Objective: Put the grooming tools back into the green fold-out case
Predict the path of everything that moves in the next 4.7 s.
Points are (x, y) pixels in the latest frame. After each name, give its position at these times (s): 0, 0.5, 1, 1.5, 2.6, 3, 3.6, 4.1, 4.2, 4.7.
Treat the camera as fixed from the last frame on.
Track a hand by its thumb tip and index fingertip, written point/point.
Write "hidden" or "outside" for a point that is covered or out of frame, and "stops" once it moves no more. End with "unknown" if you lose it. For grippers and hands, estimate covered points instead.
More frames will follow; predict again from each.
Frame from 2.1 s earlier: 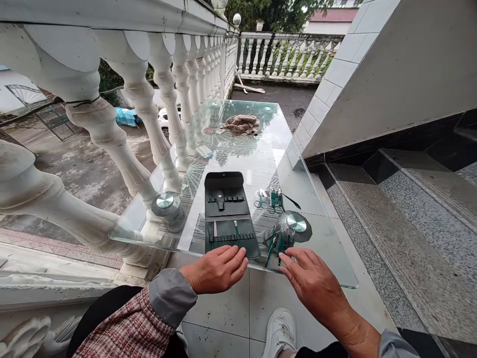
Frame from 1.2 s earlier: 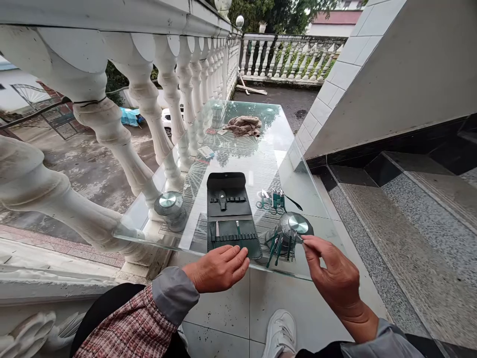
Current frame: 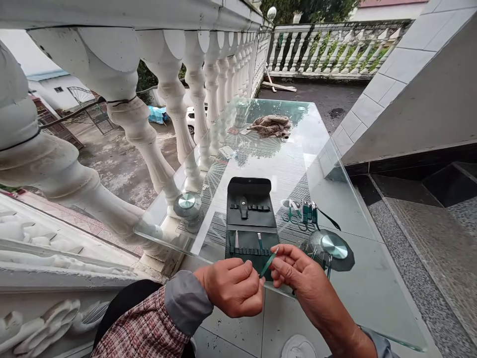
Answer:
green-handled flat manicure tool: (268, 265) (280, 239) (268, 237) (265, 241) (267, 247) stops
slim green manicure tool: (302, 282) (302, 282) (302, 282) (302, 282) (302, 282) (302, 282) (307, 279) (305, 276) (306, 277) (299, 295)
left hand: (263, 287)/(258, 287) (271, 303)/(272, 290) (266, 299)/(268, 289) (266, 300)/(268, 290) (267, 302)/(272, 290) (268, 307)/(273, 294) (267, 303)/(274, 290) (269, 304)/(274, 292) (270, 305)/(275, 293) (275, 302)/(287, 292)
right hand: (274, 256)/(272, 251) (284, 228)/(286, 219) (271, 225)/(270, 216) (268, 226)/(263, 223) (306, 232)/(297, 220) (333, 250)/(326, 244) (309, 284)/(302, 281) (302, 305)/(290, 298) (301, 306)/(289, 299) (311, 346)/(282, 318)

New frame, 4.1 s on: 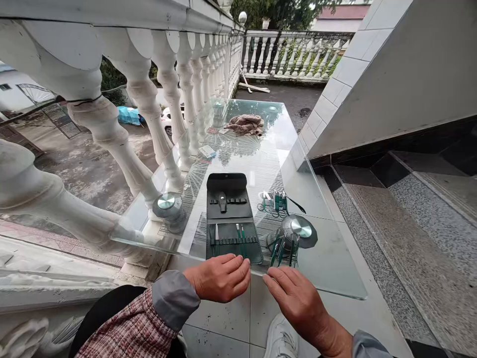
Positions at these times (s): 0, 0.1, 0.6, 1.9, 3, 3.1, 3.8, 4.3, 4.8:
slim green manicure tool: (274, 256) (274, 256) (265, 271) (259, 225) (252, 226) (252, 226) (253, 233) (254, 240) (255, 244)
right hand: (273, 282)/(264, 278) (272, 283)/(263, 279) (277, 311)/(255, 295) (267, 211)/(271, 210) (252, 210)/(249, 210) (251, 210)/(248, 210) (252, 215)/(250, 219) (255, 226)/(251, 226) (256, 227)/(251, 226)

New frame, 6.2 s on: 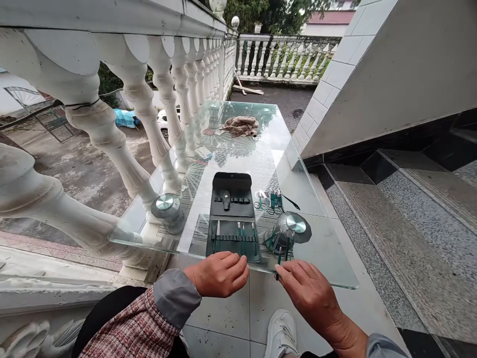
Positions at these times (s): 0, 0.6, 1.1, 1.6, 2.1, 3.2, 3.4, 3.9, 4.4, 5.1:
green manicure tool with silver tip: (279, 266) (248, 287) (245, 301) (260, 223) (252, 227) (251, 236) stops
left hand: (244, 279)/(249, 271) (250, 290)/(255, 283) (247, 289)/(250, 281) (250, 290)/(256, 280) (248, 286)/(253, 276) (249, 284)/(252, 275) (248, 284)/(252, 275) (249, 287)/(251, 275) (251, 282)/(257, 271) (250, 280)/(257, 270)
right hand: (284, 274)/(274, 269) (256, 316)/(240, 315) (249, 268)/(253, 282) (262, 208)/(264, 214) (253, 209)/(253, 211) (251, 223)/(250, 227) (250, 225)/(249, 231) (267, 216)/(262, 212) (276, 226)/(273, 225) (279, 225)/(276, 225)

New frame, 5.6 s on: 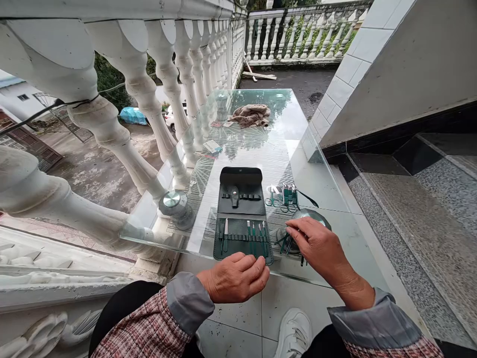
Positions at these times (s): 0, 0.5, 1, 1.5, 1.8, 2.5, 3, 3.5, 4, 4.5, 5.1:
dark green pedicure knife: hidden hidden hidden (303, 252) (304, 253) (300, 249) (289, 268) (279, 282) (252, 297) (252, 298) (263, 281)
left hand: (261, 282)/(268, 273) (260, 282)/(266, 272) (260, 283)/(264, 275) (260, 284)/(268, 273) (260, 284)/(269, 274) (260, 284)/(269, 274) (262, 283)/(270, 274) (266, 285)/(274, 273) (261, 292)/(265, 282) (256, 297)/(264, 290) (260, 303)/(267, 297)
right hand: (289, 228)/(286, 226) (270, 253)/(271, 260) (268, 254)/(270, 262) (315, 232)/(316, 236) (306, 241)/(309, 247) (301, 254)/(301, 247) (290, 278)/(287, 265) (294, 308)/(272, 294) (271, 288)/(262, 283) (259, 275)/(259, 275) (266, 265)/(265, 264)

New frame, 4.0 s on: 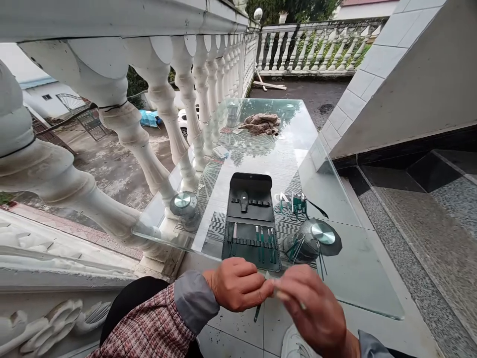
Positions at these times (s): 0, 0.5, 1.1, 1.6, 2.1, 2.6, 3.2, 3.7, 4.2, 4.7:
dark green pedicure knife: (261, 299) (260, 301) (271, 285) (284, 239) (269, 232) (266, 237) stops
thin metal pick: (321, 266) (321, 266) (321, 266) (321, 266) (321, 266) (321, 266) (321, 266) (321, 266) (321, 260) (295, 266)
left hand: (270, 296)/(274, 286) (265, 301)/(273, 293) (268, 307)/(276, 301) (270, 302)/(276, 290) (269, 300)/(274, 288) (269, 298)/(273, 287) (269, 298)/(274, 287) (269, 295)/(276, 285) stops
right hand: (282, 292)/(273, 285) (268, 278)/(267, 280) (276, 269)/(274, 269) (292, 226)/(294, 224) (271, 215)/(272, 214) (266, 221)/(263, 225) (276, 224)/(270, 216) (316, 240)/(314, 243) (307, 250)/(302, 251) (305, 256)/(303, 264)

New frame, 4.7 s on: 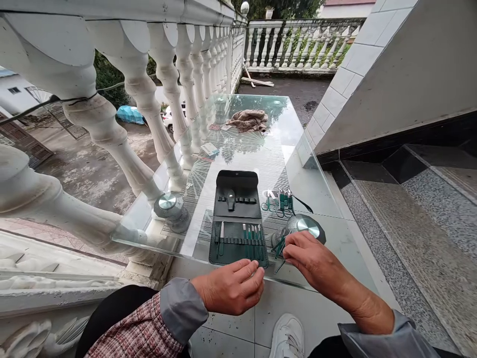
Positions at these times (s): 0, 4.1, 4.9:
thin metal pick: (282, 265) hidden (254, 246)
left hand: (256, 294)/(262, 286) (255, 297)/(258, 288) (245, 259)/(233, 270)

